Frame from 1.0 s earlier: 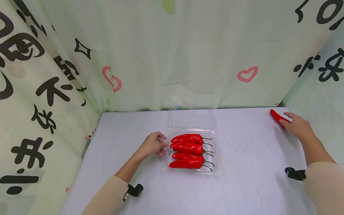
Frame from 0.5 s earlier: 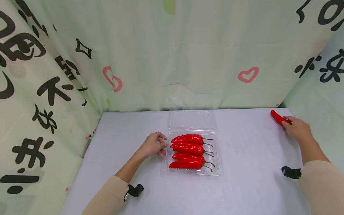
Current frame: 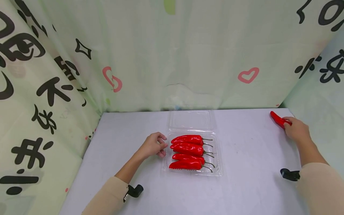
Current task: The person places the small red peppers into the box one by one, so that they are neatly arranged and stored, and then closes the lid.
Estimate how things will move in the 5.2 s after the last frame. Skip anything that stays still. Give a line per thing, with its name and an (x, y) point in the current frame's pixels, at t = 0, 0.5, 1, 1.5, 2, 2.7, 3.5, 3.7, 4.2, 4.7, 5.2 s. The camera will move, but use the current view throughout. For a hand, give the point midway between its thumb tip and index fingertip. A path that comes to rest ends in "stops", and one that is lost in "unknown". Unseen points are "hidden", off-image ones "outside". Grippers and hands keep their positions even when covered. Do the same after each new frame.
red chili pepper: (279, 120) (279, 121) (278, 121) (277, 123) (277, 123) (276, 122) (269, 123) (264, 122) (249, 122) (233, 124) (219, 129)
right hand: (287, 122) (286, 124) (285, 125) (285, 125) (284, 126) (285, 125) (276, 124) (271, 124) (256, 124) (240, 126) (226, 131)

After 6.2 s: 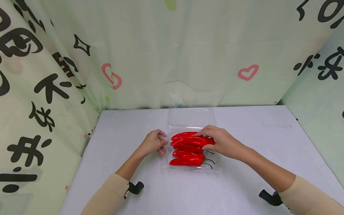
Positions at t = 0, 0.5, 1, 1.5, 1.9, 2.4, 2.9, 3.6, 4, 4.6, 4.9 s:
red chili pepper: (198, 142) (191, 148) (189, 152) (188, 153) stops
right hand: (203, 142) (196, 148) (194, 152) (193, 153) (192, 153) (192, 154) (194, 152) stops

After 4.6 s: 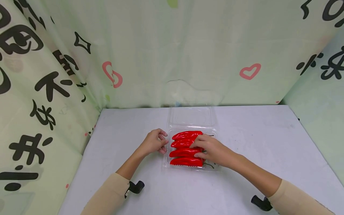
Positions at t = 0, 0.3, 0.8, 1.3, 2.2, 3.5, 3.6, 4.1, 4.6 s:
right hand: (197, 152) (197, 151) (200, 147) (205, 137) (211, 120) (219, 108) (218, 109) stops

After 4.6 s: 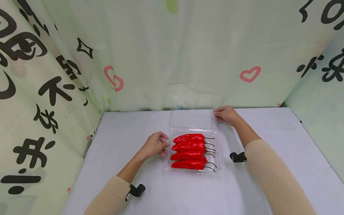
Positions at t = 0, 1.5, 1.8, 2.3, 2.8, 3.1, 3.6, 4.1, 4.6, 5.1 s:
red chili pepper: (188, 155) (191, 149) (191, 146) (191, 141) (190, 137) stops
clear plastic clamshell box: (194, 149) (196, 143) (196, 139) (195, 135) (194, 132) stops
left hand: (174, 141) (177, 136) (176, 133) (176, 129) (176, 125) (176, 124) (175, 123) (175, 122) (174, 127) (174, 132)
right hand: (217, 113) (222, 98) (223, 96) (225, 98) (226, 107) (227, 112) (228, 120) (227, 125) (227, 129) (226, 132)

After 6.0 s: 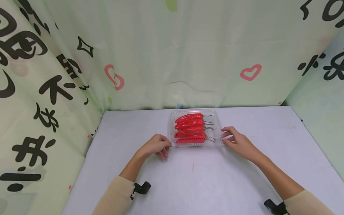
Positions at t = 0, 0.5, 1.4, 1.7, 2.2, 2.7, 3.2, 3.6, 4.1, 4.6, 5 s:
right hand: (225, 135) (225, 135) (223, 143) stops

